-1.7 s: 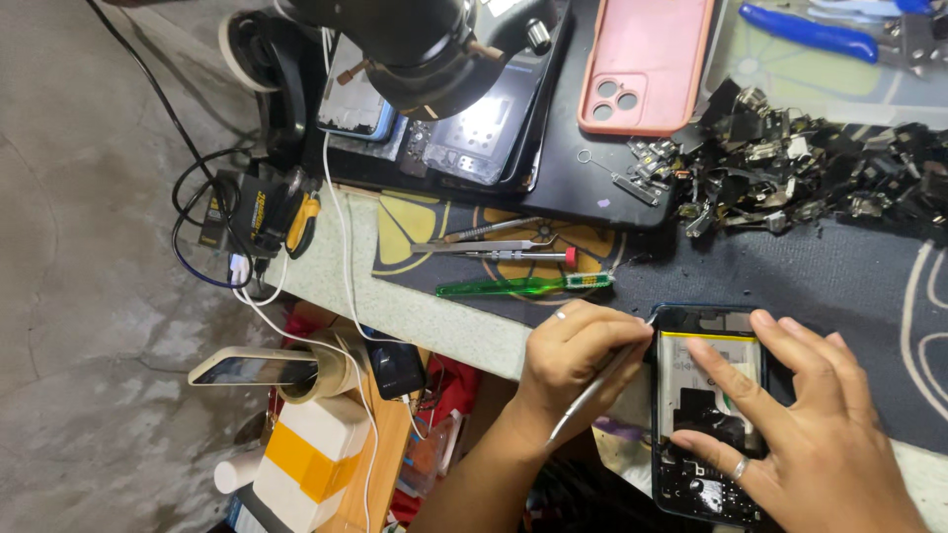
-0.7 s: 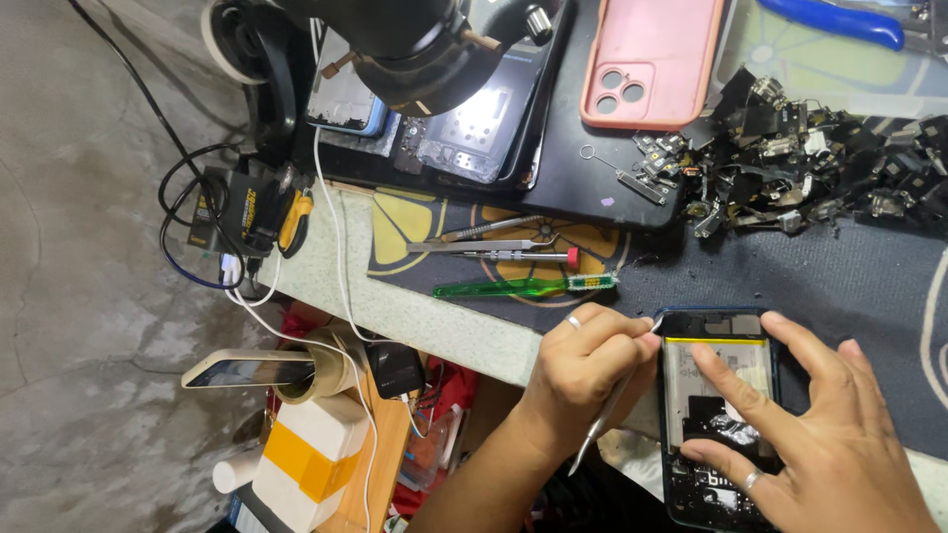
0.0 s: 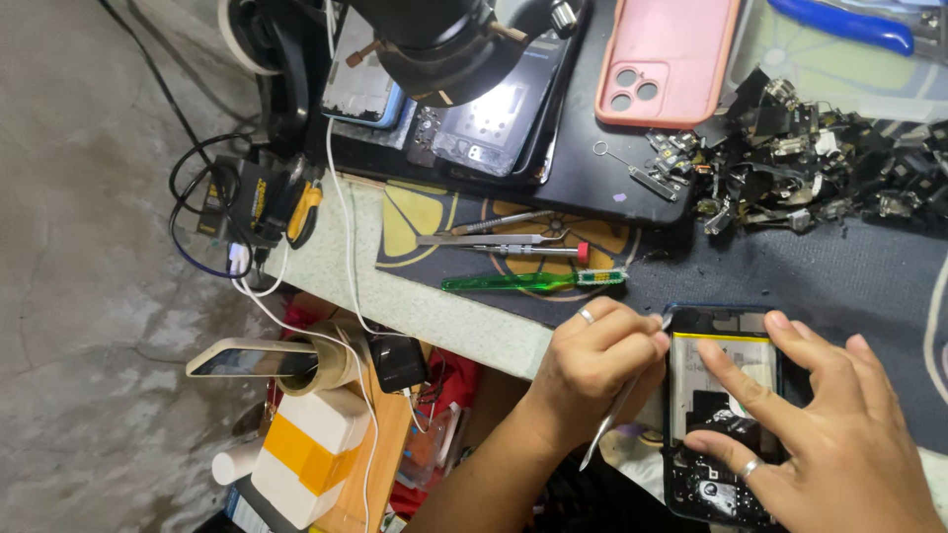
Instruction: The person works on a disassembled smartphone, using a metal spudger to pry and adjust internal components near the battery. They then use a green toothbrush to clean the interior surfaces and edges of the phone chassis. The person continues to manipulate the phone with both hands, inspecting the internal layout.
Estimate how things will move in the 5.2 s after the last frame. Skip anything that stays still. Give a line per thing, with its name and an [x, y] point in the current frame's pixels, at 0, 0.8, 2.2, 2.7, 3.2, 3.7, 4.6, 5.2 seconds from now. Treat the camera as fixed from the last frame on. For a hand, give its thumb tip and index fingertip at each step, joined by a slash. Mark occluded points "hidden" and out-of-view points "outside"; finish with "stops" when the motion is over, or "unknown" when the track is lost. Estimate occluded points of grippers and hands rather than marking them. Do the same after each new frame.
opened blue smartphone: [724, 415] [722, 414] [789, 407] [818, 401] [841, 400] [847, 400] [842, 317] [829, 311]
metal spudger: [621, 395] [648, 381] [582, 364] [616, 367] [623, 368] [625, 380] [515, 278] [528, 260]
left hand: [664, 345]/[658, 343] [656, 319]/[649, 312] [648, 327]/[629, 323] [683, 371]/[681, 343] [685, 365]/[692, 340] [681, 349]/[703, 338] [522, 287]/[495, 271] [474, 255]/[468, 250]
right hand: [701, 448]/[709, 357] [708, 448]/[703, 370] outside [855, 478]/[864, 397] [893, 472]/[891, 389] [913, 463]/[899, 390] [879, 346]/[878, 331] [843, 367]/[839, 331]

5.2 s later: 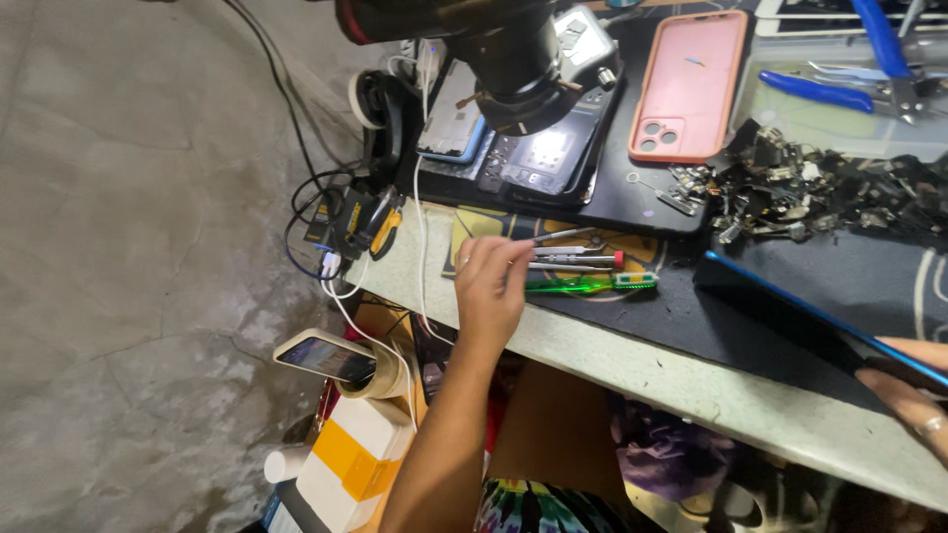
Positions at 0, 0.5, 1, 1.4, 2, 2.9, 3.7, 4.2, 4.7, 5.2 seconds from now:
opened blue smartphone: [827, 327] [793, 348] [790, 337] [789, 335] [769, 328] [788, 332] [790, 327] [773, 315] [783, 312] [791, 321]
left hand: [529, 249]/[527, 243] [558, 217]/[570, 206] [631, 204]/[636, 185] [620, 220]/[626, 200] [812, 412]/[868, 394] [836, 420]/[878, 396] [859, 399]/[892, 371] [850, 373]/[879, 363] [859, 374]/[862, 336] [731, 261]/[725, 249]
right hand: [848, 382]/[840, 351] [841, 399]/[823, 350] [884, 408]/[829, 344] [839, 394]/[825, 340] [811, 397]/[817, 341] [808, 402]/[814, 345] [807, 393]/[812, 347] [804, 386]/[822, 350] [812, 378]/[825, 345] [816, 372]/[827, 332]

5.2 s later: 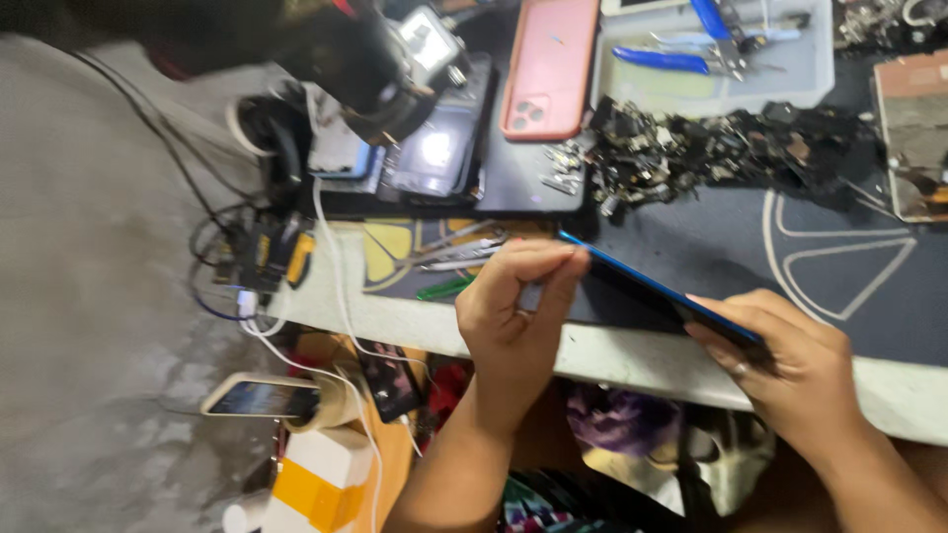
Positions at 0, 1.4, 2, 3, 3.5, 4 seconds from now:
opened blue smartphone: [662, 296] [625, 252] [700, 262] [674, 276] stops
left hand: [576, 262]/[565, 253] [581, 290]/[568, 251] [616, 302]/[627, 277] [546, 275]/[552, 253] [554, 269]/[556, 253] [560, 271]/[561, 260]
right hand: [698, 337]/[697, 298] [719, 268]/[671, 263] [840, 257]/[665, 230] [734, 294]/[727, 242] [732, 302]/[760, 245] [930, 247]/[743, 229]

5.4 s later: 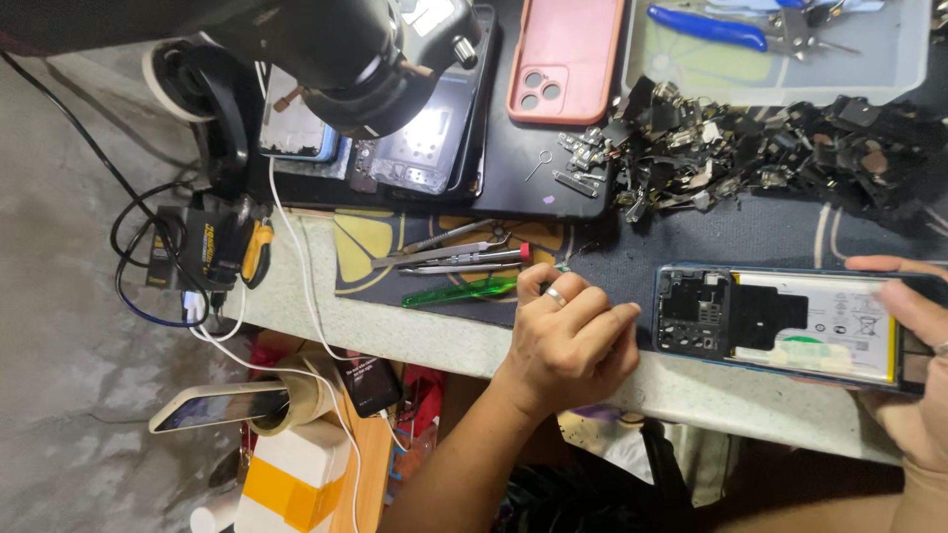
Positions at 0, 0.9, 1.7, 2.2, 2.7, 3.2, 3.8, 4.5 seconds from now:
opened blue smartphone: [792, 326] [791, 322] [737, 323] [736, 327] [752, 342] [760, 345] [760, 356] [762, 343]
left hand: [630, 324]/[635, 313] [661, 351]/[644, 344] [664, 360]/[661, 335] [664, 366]/[665, 339] [705, 345]/[698, 267] [644, 331]/[625, 253] [651, 365]/[623, 350] [649, 352]/[630, 343]
right hand: [886, 292]/[852, 266] [867, 320]/[852, 279] outside/[786, 275] outside/[783, 284] outside/[780, 272] [799, 330]/[777, 285] [796, 309]/[770, 297] [788, 348]/[798, 299]

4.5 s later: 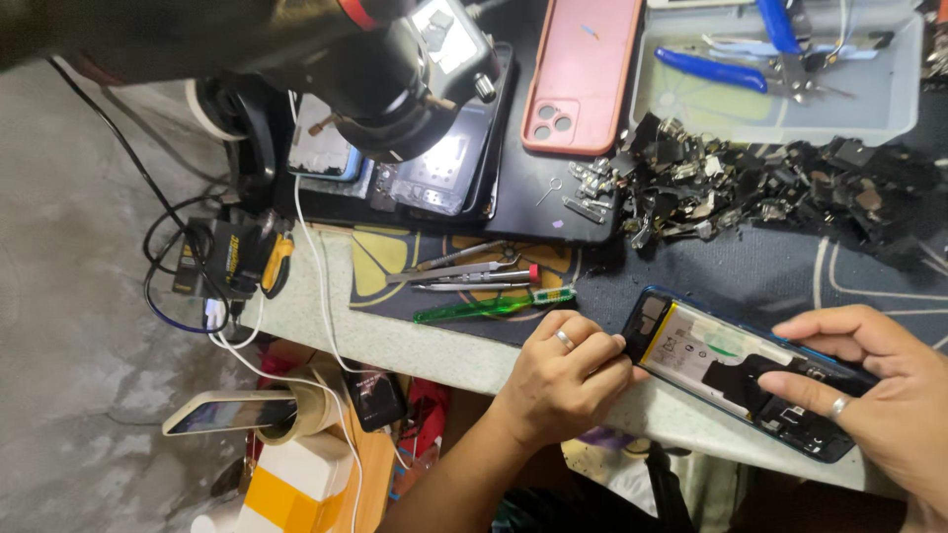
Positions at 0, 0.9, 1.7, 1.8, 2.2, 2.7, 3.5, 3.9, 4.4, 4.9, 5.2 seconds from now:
opened blue smartphone: [745, 373] [752, 380] [749, 327] [740, 342] [723, 353] [739, 338] [731, 340] [743, 327] [740, 325] [715, 339] [698, 332]
metal spudger: [474, 286] [474, 286] [474, 286] [474, 286] [474, 286] [474, 286] [474, 286] [452, 287] [420, 266] [550, 328] [548, 331]
left hand: [639, 376]/[622, 366] [631, 371]/[622, 340] [606, 440]/[616, 430] [516, 366]/[517, 374] [408, 300]/[400, 300] [427, 291]/[421, 286] [437, 291]/[434, 293] [413, 288]/[407, 293] [442, 303]/[433, 266] [591, 338]/[574, 326] [598, 331]/[579, 323]
right hand: [771, 380]/[781, 334] [778, 398]/[813, 381] [757, 357]/[773, 306] [747, 348]/[764, 322] [750, 360]/[745, 342] [778, 344]/[772, 335] [756, 346]/[760, 323] [765, 339]/[760, 318] [760, 341]/[757, 325] [731, 351]/[786, 316] [735, 346]/[778, 336]

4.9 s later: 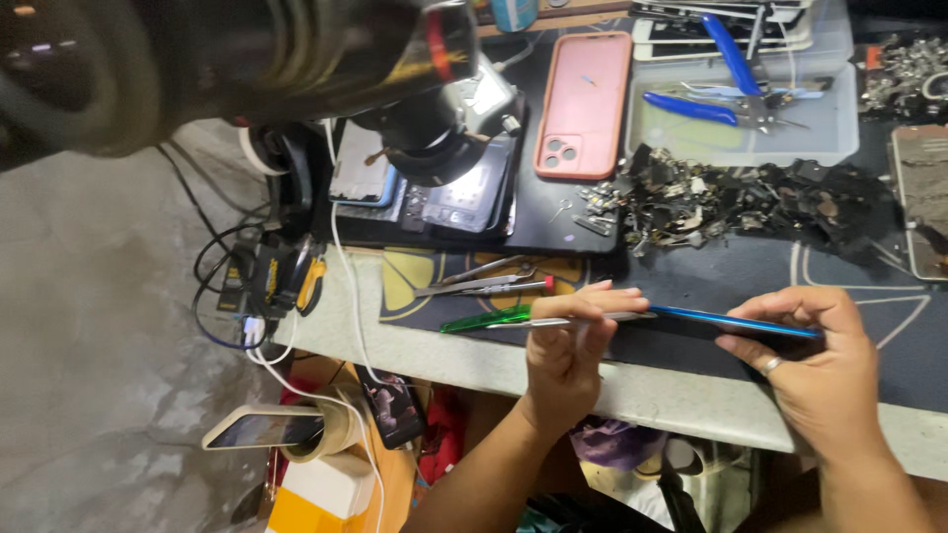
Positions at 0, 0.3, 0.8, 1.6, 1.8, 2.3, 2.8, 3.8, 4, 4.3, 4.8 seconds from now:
metal spudger: [570, 320] [569, 323] [583, 337] [609, 346] [623, 352] [637, 362] [642, 379] [647, 381] [645, 390] [643, 394] [503, 353]
left hand: [608, 320]/[594, 309] [614, 315]/[598, 307] [625, 326]/[614, 322] [657, 332]/[646, 331] [673, 334]/[660, 334] [688, 337]/[677, 339] [686, 343]/[684, 353] [696, 343]/[696, 349] [687, 345]/[692, 358] [689, 344]/[689, 361] [528, 331]/[532, 323]
right hand: [726, 340]/[768, 304] [729, 334]/[764, 321] [734, 329]/[758, 328] [731, 343]/[753, 324] [728, 341]/[748, 323] [728, 336]/[737, 323] [726, 336]/[736, 325] [726, 335]/[736, 325] [726, 334]/[738, 326] [724, 334]/[736, 323] [733, 329]/[747, 333]

